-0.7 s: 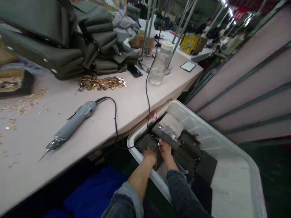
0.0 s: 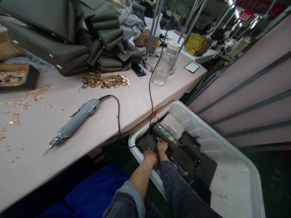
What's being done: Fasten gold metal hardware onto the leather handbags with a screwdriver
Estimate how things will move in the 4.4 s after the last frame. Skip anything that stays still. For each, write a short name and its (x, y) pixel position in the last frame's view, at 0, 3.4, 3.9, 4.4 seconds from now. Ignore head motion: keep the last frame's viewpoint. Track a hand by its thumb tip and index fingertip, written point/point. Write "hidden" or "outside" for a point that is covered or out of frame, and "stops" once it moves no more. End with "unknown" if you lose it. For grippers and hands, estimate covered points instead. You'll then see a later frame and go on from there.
left hand: (154, 173)/(155, 160) (154, 153)/(156, 147) (151, 159)/(151, 153) (150, 162)/(151, 154)
right hand: (158, 139)/(160, 139) (161, 143)/(165, 137) (159, 140)/(166, 134) (158, 143)/(164, 136)

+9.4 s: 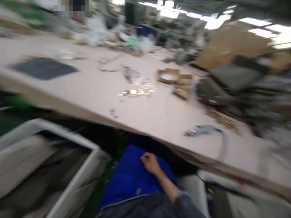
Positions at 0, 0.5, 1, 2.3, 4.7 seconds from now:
olive leather handbag: hidden hidden (93, 164) (143, 167) (155, 153)

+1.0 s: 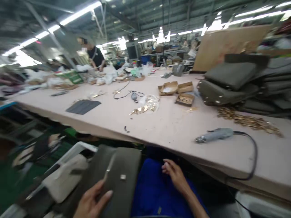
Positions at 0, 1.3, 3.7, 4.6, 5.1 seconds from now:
olive leather handbag: (111, 182) (157, 188) (171, 172) (164, 178) (159, 182)
gold metal clasp plate: hidden hidden hidden (237, 115) (161, 177)
left hand: (115, 184)/(111, 178) (158, 156)/(157, 151) unknown
right hand: (166, 164)/(162, 161) (172, 184)/(174, 169) (185, 175)/(185, 165) (233, 115)/(235, 115) (164, 171)/(162, 171)

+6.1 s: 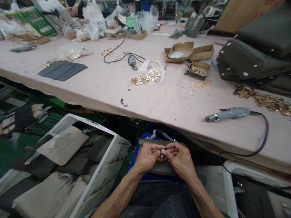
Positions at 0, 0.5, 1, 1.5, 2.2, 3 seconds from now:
gold metal clasp plate: (162, 154) (162, 155) (161, 154) (163, 150) (164, 145) (164, 145)
left hand: (164, 151)/(166, 148) (164, 150)/(163, 148) (163, 148)/(163, 148) (163, 146)/(166, 146) (164, 144)/(167, 144) (165, 147)/(168, 145)
right hand: (162, 150)/(165, 150) (165, 151)/(163, 150) (164, 156)/(160, 153) (167, 149)/(161, 149) (165, 143)/(163, 147) (164, 138)/(167, 147)

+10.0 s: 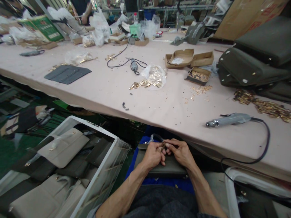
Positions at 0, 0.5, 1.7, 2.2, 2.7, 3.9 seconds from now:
olive leather handbag: (162, 163) (161, 163) hidden hidden (154, 159) (163, 158)
grey electric screwdriver: (229, 120) (229, 120) (229, 120) (229, 120) (229, 120) (239, 105)

